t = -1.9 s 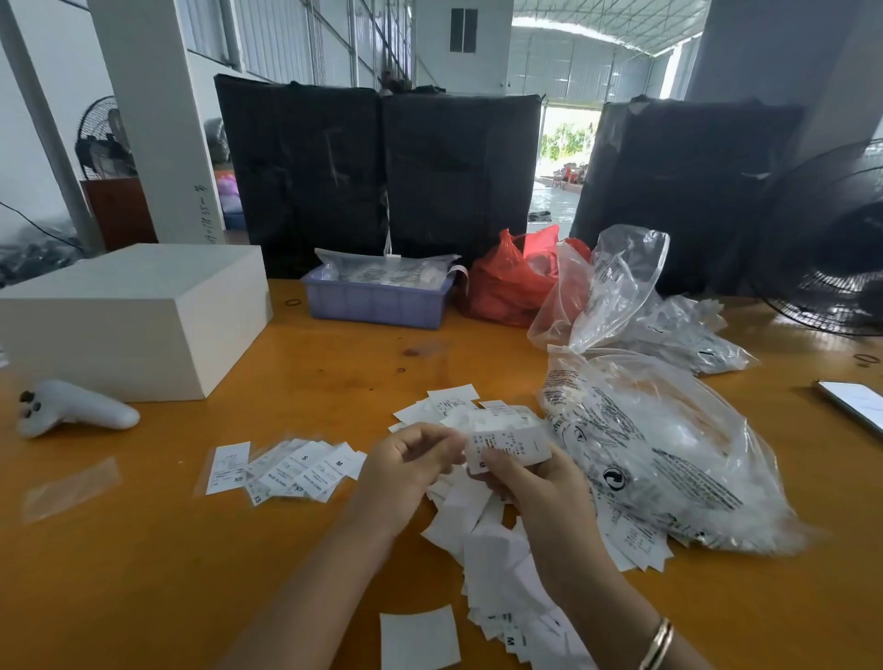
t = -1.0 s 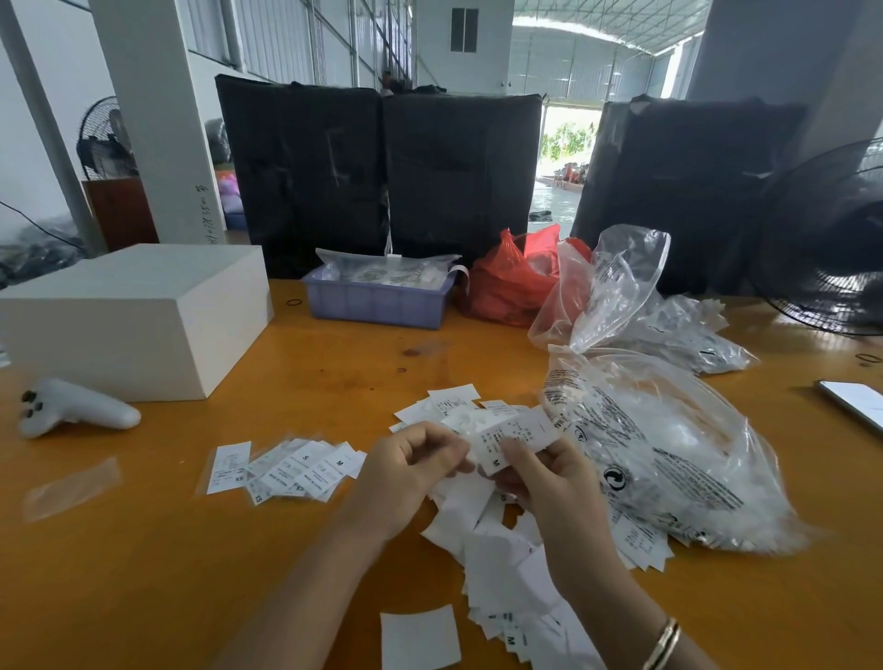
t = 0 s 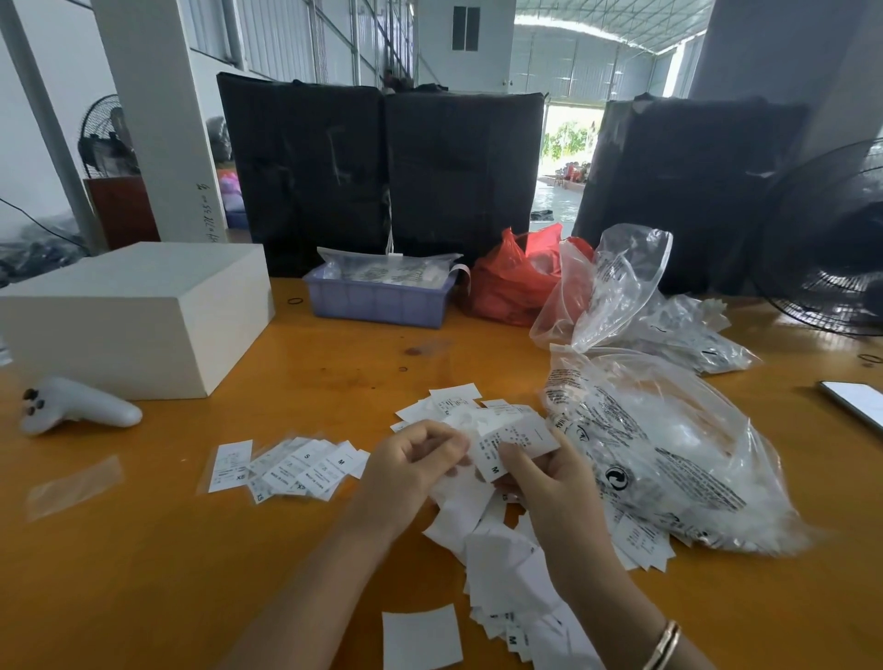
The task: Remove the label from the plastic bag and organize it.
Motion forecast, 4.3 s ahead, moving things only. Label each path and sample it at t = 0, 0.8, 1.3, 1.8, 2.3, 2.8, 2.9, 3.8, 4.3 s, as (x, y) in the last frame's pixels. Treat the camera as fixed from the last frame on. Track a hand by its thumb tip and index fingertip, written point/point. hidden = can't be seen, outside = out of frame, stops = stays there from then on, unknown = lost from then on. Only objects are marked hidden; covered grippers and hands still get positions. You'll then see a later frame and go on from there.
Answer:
white printed label: (513, 445) (529, 437) (532, 428) (528, 427) (508, 441) (514, 439) (507, 444) (523, 444) (529, 434)
left hand: (468, 433)/(472, 439) (457, 422)/(458, 431) (456, 425)/(462, 427) (457, 425)/(459, 424) (462, 425)/(459, 430) (463, 427)/(459, 431) (460, 426)/(456, 430) (470, 435)/(463, 439) (464, 431)/(464, 436)
right hand: (497, 443)/(498, 441) (500, 440)/(504, 440) (508, 434)/(499, 433) (504, 440)/(492, 448) (479, 447)/(487, 437) (488, 443)/(489, 434) (480, 447)/(482, 439) (494, 444)/(496, 447) (490, 438)/(485, 446)

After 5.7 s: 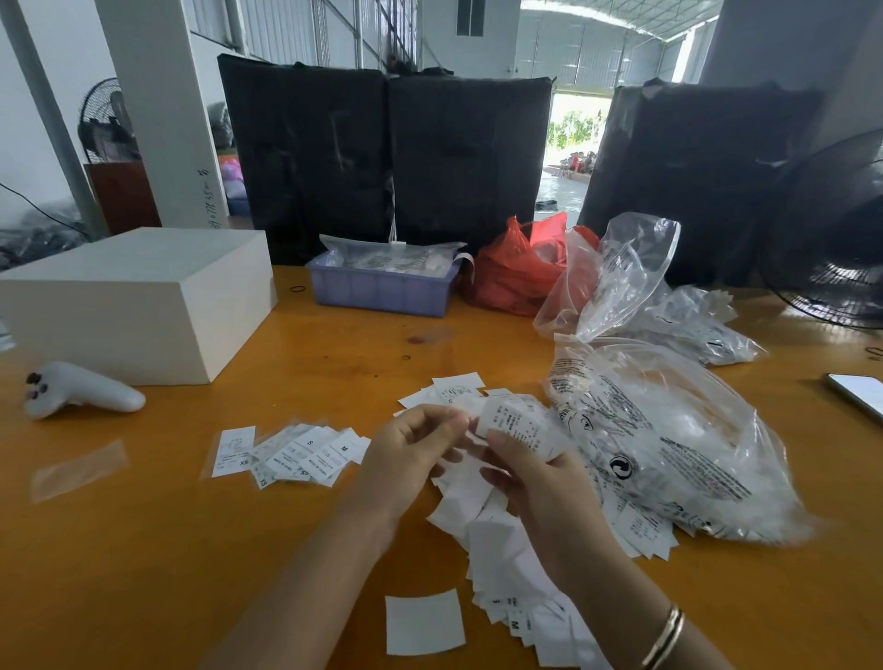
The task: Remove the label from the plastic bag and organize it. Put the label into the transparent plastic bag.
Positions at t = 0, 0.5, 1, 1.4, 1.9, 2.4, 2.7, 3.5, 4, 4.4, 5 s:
white printed label: (519, 426) (542, 421) (534, 425) (520, 434) (521, 427) (507, 441) (508, 440) (456, 452) (345, 414) hidden hidden
small clear plastic sleeve: (462, 442) (466, 442) (469, 454) (467, 450) (467, 452) (463, 451) (471, 456) (459, 452) (345, 414) hidden hidden
left hand: (464, 413)/(471, 418) (471, 418)/(469, 413) (482, 441)/(479, 438) (478, 438)/(475, 429) (476, 441)/(473, 432) (471, 433)/(473, 435) (478, 439)/(484, 446) (467, 419)/(475, 428) (337, 407)/(341, 377) (341, 424)/(329, 389) (425, 428)/(430, 405)
right hand: (486, 432)/(473, 430) (504, 427)/(500, 418) (500, 431)/(502, 458) (488, 434)/(495, 470) (489, 430)/(484, 456) (480, 451)/(492, 483) (493, 440)/(493, 447) (468, 451)/(473, 449) (533, 421)/(526, 406) (622, 400)/(610, 381) (613, 449)/(588, 419)

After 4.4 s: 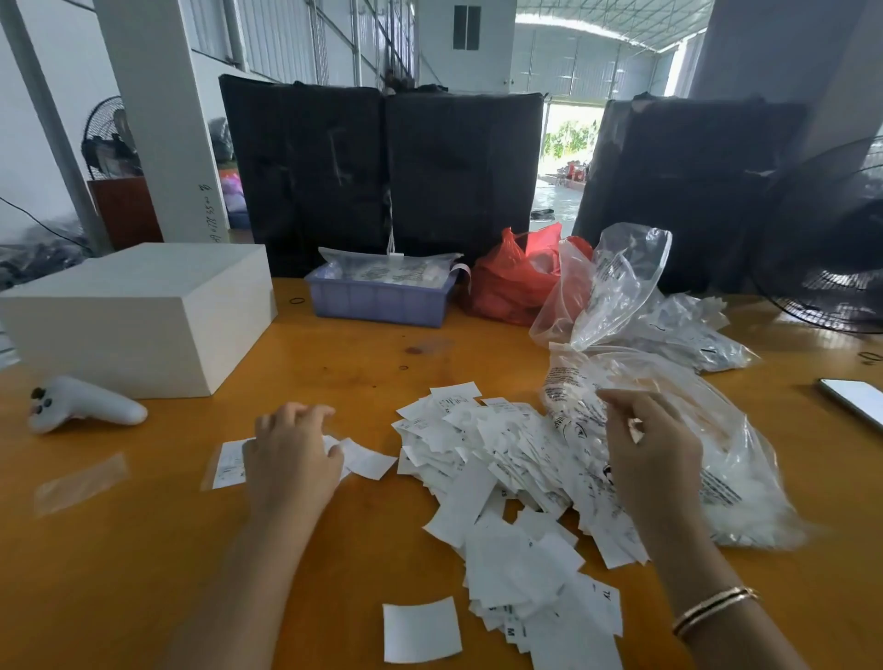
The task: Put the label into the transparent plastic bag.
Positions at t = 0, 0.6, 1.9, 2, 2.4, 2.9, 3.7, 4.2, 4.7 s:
white printed label: hidden hidden hidden hidden hidden hidden (516, 461) (518, 443) (492, 450)
small clear plastic sleeve: hidden hidden (464, 433) (426, 436) (414, 446) (414, 448) (457, 473) (478, 484) (454, 442)
left hand: (340, 435)/(327, 400) (422, 438)/(426, 415) (431, 410)/(430, 421) (411, 404)/(415, 414) (405, 404)/(409, 414) (404, 405)/(408, 415) (458, 434)/(465, 449) (488, 477)/(491, 482) (430, 417)/(436, 426)
right hand: (614, 408)/(602, 390) (607, 457)/(582, 427) (504, 440)/(492, 429) (452, 487)/(450, 473) (422, 508)/(432, 474) (489, 451)/(483, 438) (522, 426)/(523, 430) (530, 438)/(522, 407) (509, 468)/(479, 452)

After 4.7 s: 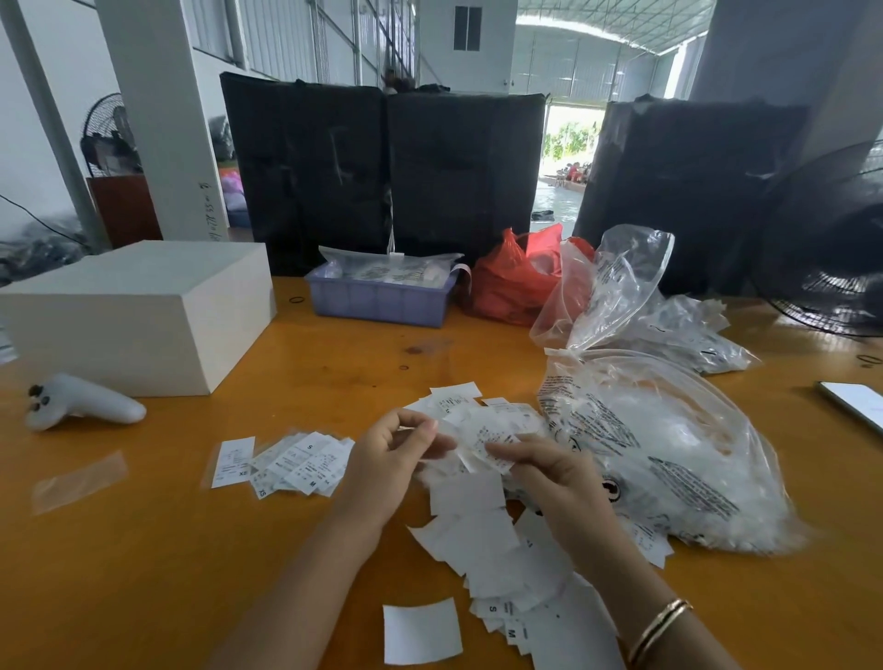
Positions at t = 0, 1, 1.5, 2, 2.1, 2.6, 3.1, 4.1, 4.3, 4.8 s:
white printed label: (494, 450) (474, 463) (495, 457) (523, 431) (512, 439) (506, 431) (503, 428) (482, 462) (471, 452) (447, 455)
small clear plastic sleeve: (455, 442) (460, 429) (458, 429) (456, 457) (456, 457) (454, 453) (453, 446) (452, 462) (457, 458) (447, 455)
left hand: (431, 417)/(437, 426) (458, 426)/(454, 427) (448, 443)/(451, 409) (465, 438)/(464, 440) (467, 439)/(466, 439) (457, 435)/(464, 416) (457, 438)/(459, 417) (465, 440)/(474, 430) (465, 438)/(467, 432) (467, 429)/(463, 424)
right hand: (510, 468)/(481, 452) (469, 466)/(451, 475) (490, 452)/(467, 455) (510, 447)/(507, 442) (516, 441)/(521, 443) (518, 429)/(501, 442) (502, 442)/(496, 420) (482, 460)/(482, 460) (491, 448)/(493, 442) (475, 458)/(471, 448)

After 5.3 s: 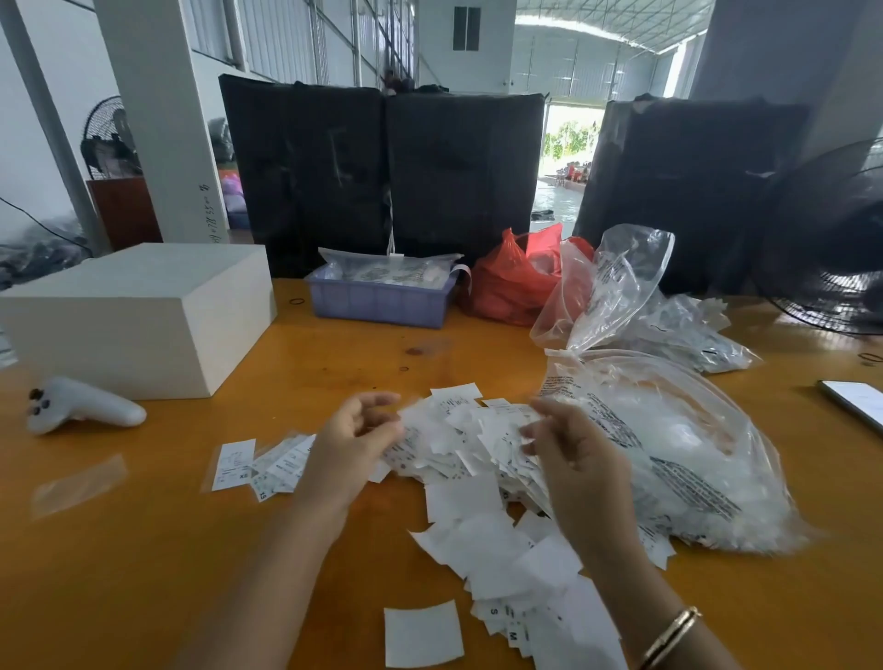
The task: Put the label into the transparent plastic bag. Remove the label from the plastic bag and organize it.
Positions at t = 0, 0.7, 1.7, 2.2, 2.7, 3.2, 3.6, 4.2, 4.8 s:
white printed label: (385, 421) hidden (311, 463) stops
small clear plastic sleeve: (385, 421) hidden (311, 463) stops
small clear plastic sleeve: hidden hidden (482, 475) (476, 472) (470, 444) (462, 445) (430, 436) (436, 449) (452, 472)
left hand: (399, 420)/(398, 398) (374, 433)/(371, 410) (475, 457)/(479, 457) (467, 451)/(456, 459) (455, 431)/(461, 419) (438, 423)/(446, 421) (420, 415)/(424, 399) (433, 422)/(440, 421) (464, 442)/(465, 432)
right hand: (535, 427)/(525, 404) (612, 449)/(590, 434) (493, 447)/(492, 430) (491, 452)/(496, 420) (505, 444)/(507, 444) (474, 459)/(477, 466) (479, 473)/(469, 457) (482, 460)/(479, 457) (511, 438)/(518, 420)

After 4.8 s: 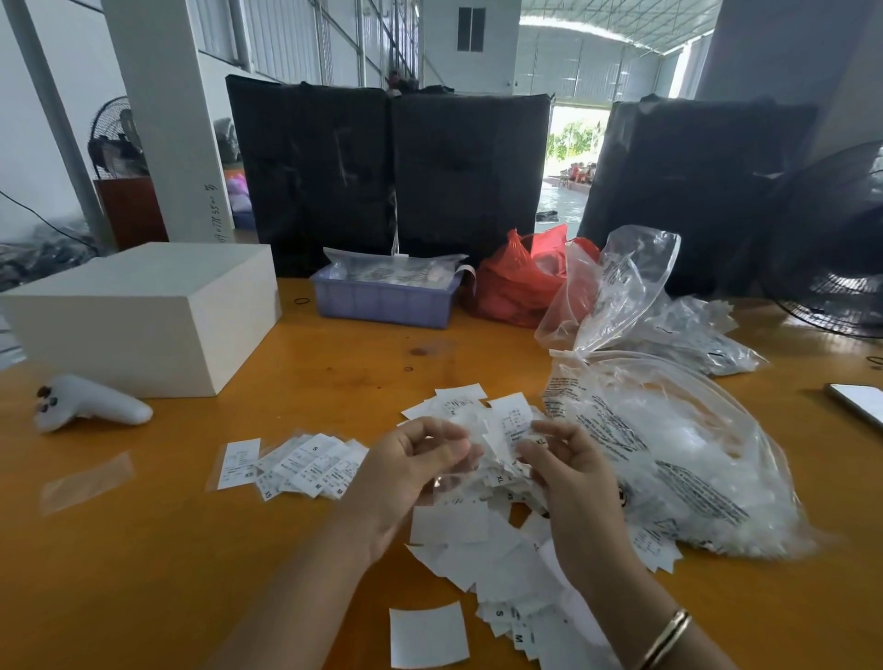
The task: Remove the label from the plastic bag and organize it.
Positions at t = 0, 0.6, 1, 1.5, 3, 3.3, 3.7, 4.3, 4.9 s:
white printed label: (515, 420) (516, 437) (516, 443) (509, 457) (519, 426) (501, 446) (492, 463) (453, 458) (360, 451)
small clear plastic sleeve: (458, 472) (471, 473) (472, 471) (467, 470) (464, 466) (464, 466) (467, 469) (453, 458) (360, 449)
left hand: (470, 443)/(471, 433) (495, 473)/(486, 458) (489, 468)/(482, 452) (478, 453)/(477, 448) (474, 452)/(473, 432) (474, 453)/(472, 434) (477, 451)/(481, 449) (468, 433)/(473, 431) (359, 423)/(367, 413)
right hand: (516, 439)/(524, 421) (502, 444)/(506, 448) (503, 439)/(510, 445) (497, 459)/(497, 456) (519, 435)/(525, 433) (504, 447)/(508, 442) (492, 464)/(492, 461) (472, 459)/(465, 447) (539, 437)/(529, 422)

